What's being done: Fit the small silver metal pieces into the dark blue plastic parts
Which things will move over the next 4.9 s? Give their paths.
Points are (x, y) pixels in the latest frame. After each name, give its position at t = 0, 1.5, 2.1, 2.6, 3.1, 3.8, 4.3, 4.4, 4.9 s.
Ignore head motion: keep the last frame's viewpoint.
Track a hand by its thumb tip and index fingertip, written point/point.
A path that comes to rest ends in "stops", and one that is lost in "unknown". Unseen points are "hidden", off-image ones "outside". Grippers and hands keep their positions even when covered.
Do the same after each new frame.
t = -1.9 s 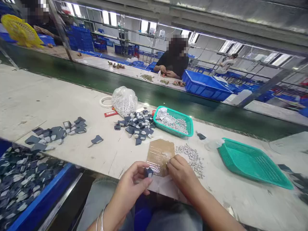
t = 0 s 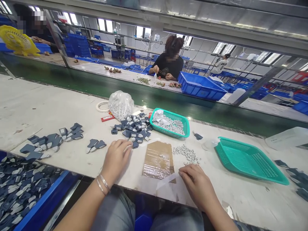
dark blue plastic part: hidden (153, 173) (158, 180) hidden hidden (101, 147) stops
left hand: (129, 148)/(132, 144) (157, 179)/(157, 168) (160, 181)/(161, 171) (134, 166)/(138, 161) (119, 150)/(123, 144) (135, 146)/(132, 144) (136, 163)/(130, 168) (137, 167)/(133, 165) (136, 166)/(137, 154)
right hand: (182, 171)/(180, 173) (171, 168)/(169, 170) (169, 180)/(164, 181) (176, 179)/(168, 170) (185, 162)/(184, 163) (182, 172)/(179, 167) (181, 162)/(180, 166) (180, 162)/(180, 166) (166, 167)/(168, 176)

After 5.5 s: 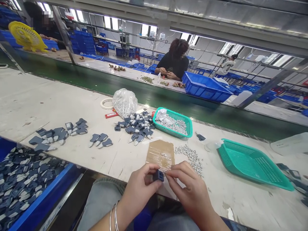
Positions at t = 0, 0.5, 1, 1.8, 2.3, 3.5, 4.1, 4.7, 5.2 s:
dark blue plastic part: (158, 175) (155, 179) (135, 162) (109, 142) stops
dark blue plastic part: hidden hidden hidden (130, 144) (142, 158) (149, 170) (156, 170) (159, 176) (164, 183)
small silver metal piece: hidden hidden hidden hidden hidden hidden (172, 164) (176, 167) (171, 179)
left hand: (161, 183)/(162, 170) (160, 184)/(159, 172) (117, 143)/(119, 143) (126, 147)/(132, 137) (142, 162)/(141, 152) (151, 174)/(152, 165) (155, 171)/(159, 164) (163, 180)/(162, 168) (166, 193)/(164, 173)
right hand: (170, 174)/(167, 175) (165, 186)/(163, 192) (195, 174)/(191, 168) (189, 166)/(188, 169) (189, 167)/(187, 170) (168, 165)/(170, 174) (176, 163)/(175, 168) (179, 167)/(178, 174) (175, 180)/(173, 182)

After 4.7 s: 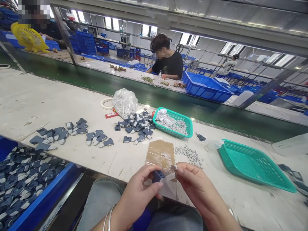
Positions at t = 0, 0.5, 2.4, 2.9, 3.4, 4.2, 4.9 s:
dark blue plastic part: (158, 176) (163, 183) (144, 175) (146, 179) (133, 156) (121, 135) (121, 135)
dark blue plastic part: (127, 139) (127, 139) (127, 139) (127, 139) (127, 139) (137, 164) (145, 174)
small silver metal piece: (175, 167) (170, 179) hidden hidden hidden hidden hidden
left hand: (162, 180)/(161, 168) (165, 193)/(163, 174) (144, 178)/(142, 163) (144, 178)/(141, 166) (123, 140)/(128, 134) (133, 158)/(133, 155) (148, 178)/(147, 168)
right hand: (178, 167)/(177, 175) (174, 181)/(171, 182) unknown

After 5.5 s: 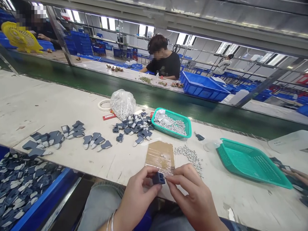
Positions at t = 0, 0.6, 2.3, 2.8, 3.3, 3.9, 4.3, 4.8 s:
dark blue plastic part: (158, 178) (153, 183) hidden hidden hidden hidden hidden hidden
dark blue plastic part: hidden hidden hidden hidden hidden (132, 144) (130, 157) (144, 169)
left hand: (159, 184)/(160, 172) (155, 187)/(155, 176) (102, 128)/(102, 128) (103, 136)/(106, 133) (124, 134)/(125, 127) (135, 148)/(135, 141) (137, 161)/(130, 151) (150, 170)/(142, 162)
right hand: (172, 179)/(168, 180) (163, 191)/(162, 197) unknown

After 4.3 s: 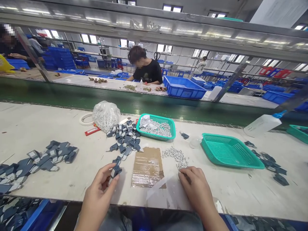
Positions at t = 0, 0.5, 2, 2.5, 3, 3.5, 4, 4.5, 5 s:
dark blue plastic part: (116, 171) (128, 181) (135, 191) (135, 198) (102, 179) (75, 163) stops
dark blue plastic part: hidden (116, 162) (116, 162) (116, 162) (116, 162) (116, 162) (114, 167) (118, 175) (127, 183)
left hand: (119, 175)/(114, 165) (131, 182)/(125, 174) (146, 194)/(146, 181) (143, 200)/(144, 188) (104, 175)/(109, 167) (109, 168)/(112, 160) (114, 170)/(113, 162) (118, 175)/(119, 167) (128, 186)/(126, 179)
right hand: (182, 172)/(180, 172) (176, 175)/(173, 173) (153, 188)/(148, 189) (150, 202)/(150, 207) (171, 184)/(166, 178) (177, 174)/(178, 179) (178, 177)/(175, 175) (176, 174)/(175, 175) (152, 173)/(156, 183)

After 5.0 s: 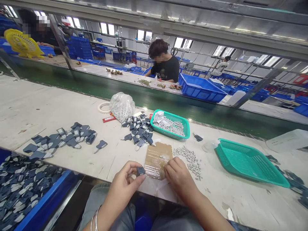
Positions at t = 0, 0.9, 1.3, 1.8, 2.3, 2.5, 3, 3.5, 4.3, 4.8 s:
dark blue plastic part: (141, 171) (157, 179) (140, 170) (121, 161) (106, 153) stops
dark blue plastic part: hidden hidden hidden hidden (135, 155) (144, 164) (147, 173) (151, 177) (156, 183) (153, 185)
left hand: (144, 174)/(141, 167) (158, 184)/(158, 174) (136, 168)/(142, 160) (129, 139)/(132, 134) (137, 158)/(133, 147) (146, 168)/(143, 158) (150, 179)/(147, 165) (152, 181)/(152, 169) (159, 190)/(158, 176) (155, 189)/(155, 177)
right hand: (166, 167)/(168, 176) (166, 184)/(162, 187) (170, 184)/(162, 177) (209, 183)/(206, 181) (193, 175)/(191, 176) (189, 175)/(186, 175) (173, 169)/(173, 175) (169, 165)/(168, 170) (167, 188)/(161, 188) (164, 197)/(159, 198)

